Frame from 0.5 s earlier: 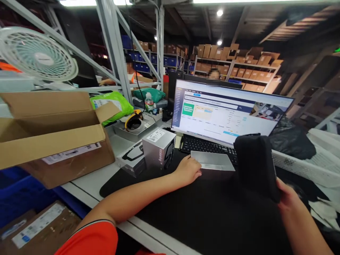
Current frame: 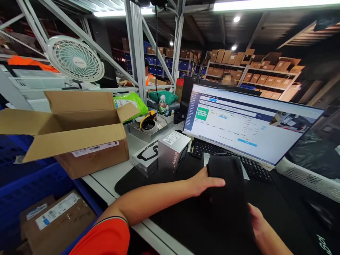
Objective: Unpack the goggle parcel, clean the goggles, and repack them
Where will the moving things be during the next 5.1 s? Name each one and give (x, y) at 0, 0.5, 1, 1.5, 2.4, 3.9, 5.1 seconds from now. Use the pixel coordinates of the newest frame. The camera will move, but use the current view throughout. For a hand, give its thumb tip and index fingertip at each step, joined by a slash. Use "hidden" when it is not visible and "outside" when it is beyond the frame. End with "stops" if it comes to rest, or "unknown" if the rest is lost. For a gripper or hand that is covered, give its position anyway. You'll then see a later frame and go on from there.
black zip case: (229, 202) (214, 163) (223, 168) (234, 186) (222, 183) (210, 209) (228, 203)
grey drawstring pouch: hidden hidden hidden hidden (214, 182) (219, 200) (246, 176)
left hand: (226, 183)/(226, 170) (210, 156)/(206, 150) (222, 176)/(210, 154) (238, 216)/(224, 170) (212, 201)/(205, 179) (205, 214)/(197, 189) (190, 204)/(185, 192)
right hand: (244, 198)/(225, 200) (213, 190)/(216, 195) (209, 201)/(208, 214) (256, 196)/(255, 219) (215, 191)/(219, 173) (232, 221)/(217, 196) (246, 176)/(249, 167)

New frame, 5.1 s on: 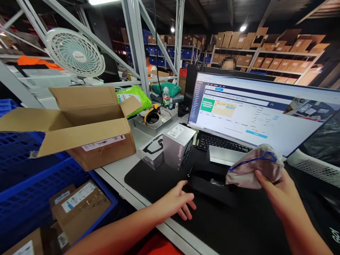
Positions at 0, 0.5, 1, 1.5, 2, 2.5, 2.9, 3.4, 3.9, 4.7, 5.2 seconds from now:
grey drawstring pouch: (254, 169) (237, 178) (232, 161) (249, 189) (242, 176) (241, 173) (245, 175) (239, 165) (237, 175) (240, 172) (221, 181)
clear goggles with black arms: hidden hidden hidden hidden (261, 185) (255, 178) (263, 181) (257, 170) (259, 179) (287, 181) (319, 164)
left hand: (195, 195)/(191, 184) (231, 188)/(234, 165) (212, 164)/(220, 145) (238, 206)/(238, 167) (232, 180)/(231, 162) (231, 180)/(233, 164) (235, 184)/(233, 166) (228, 173)/(225, 156) (233, 189)/(231, 161) (213, 167)/(205, 166) (197, 174)/(201, 174)
right hand: (254, 169)/(257, 160) (232, 178)/(233, 165) (244, 182)/(251, 170) (272, 191)/(266, 191) (281, 194)/(271, 195) (263, 188)/(259, 184) (262, 196)/(258, 205) (260, 184)/(259, 175) (256, 183)/(250, 187) (284, 182)/(282, 179) outside

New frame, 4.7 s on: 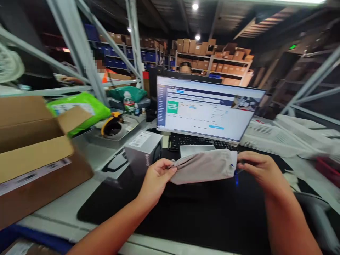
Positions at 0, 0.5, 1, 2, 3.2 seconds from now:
grey drawstring pouch: (203, 166) (191, 178) stops
clear goggles with black arms: (237, 163) (254, 144) (229, 149) (205, 156) (225, 157)
left hand: (180, 169)/(175, 169) (170, 178)/(174, 177) (189, 194)/(192, 182) (194, 160)/(189, 134) (206, 163)/(202, 136)
right hand: (235, 165)/(234, 163) (276, 150)/(277, 145) (248, 153)/(247, 151) (224, 160)/(224, 158) (250, 165)/(247, 167)

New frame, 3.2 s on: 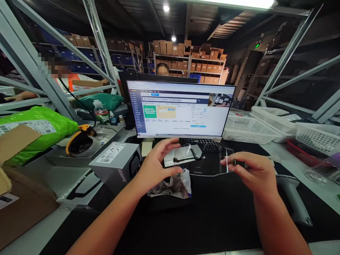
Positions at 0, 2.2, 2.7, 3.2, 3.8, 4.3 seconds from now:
clear goggles with black arms: (202, 159) hidden (179, 144) (164, 143) (175, 142) (183, 146)
white tissue: hidden outside outside (183, 150) (189, 158) (190, 165)
right hand: (225, 162)/(224, 164) outside outside (189, 157)/(184, 152) (197, 161)/(184, 155) (182, 169)/(186, 170)

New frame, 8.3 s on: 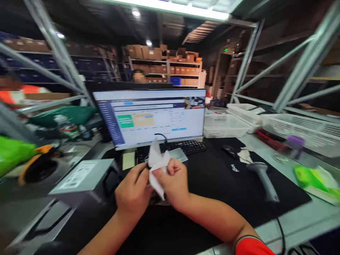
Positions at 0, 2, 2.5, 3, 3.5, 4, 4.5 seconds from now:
clear goggles with black arms: (155, 152) (164, 163) (165, 179) (163, 187) (168, 185) (167, 181) (168, 180)
white tissue: (158, 166) hidden (216, 141) (182, 197) (178, 195) (185, 190) (179, 190)
left hand: (150, 174)/(152, 172) (158, 178)/(160, 175) (149, 187)/(147, 186) (153, 185)/(155, 184) (164, 197)/(161, 191) (156, 191)/(158, 189) (159, 190)/(161, 187)

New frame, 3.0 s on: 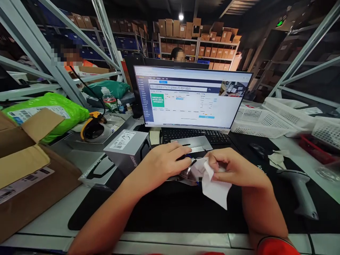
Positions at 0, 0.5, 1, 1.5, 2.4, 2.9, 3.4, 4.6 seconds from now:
clear goggles with black arms: (194, 167) (198, 167) (199, 163) (200, 162) (200, 160) (201, 152) (202, 162) (195, 169)
white tissue: (214, 181) (209, 178) (217, 176) (210, 174) (217, 161) (234, 134) (236, 149) (208, 178)
left hand: (185, 162)/(186, 162) (193, 176)/(190, 170) (188, 169)/(190, 167) (190, 169)/(192, 166) (193, 169)/(190, 166) (189, 166)/(182, 157) (189, 171)/(182, 164) (190, 180)/(188, 176)
right hand: (207, 175)/(218, 171) (204, 174)/(215, 167) (219, 174)/(233, 165) (214, 171)/(224, 165) (219, 161)/(232, 154) (240, 129)/(246, 133) (235, 149)/(233, 142) (203, 174)/(220, 168)

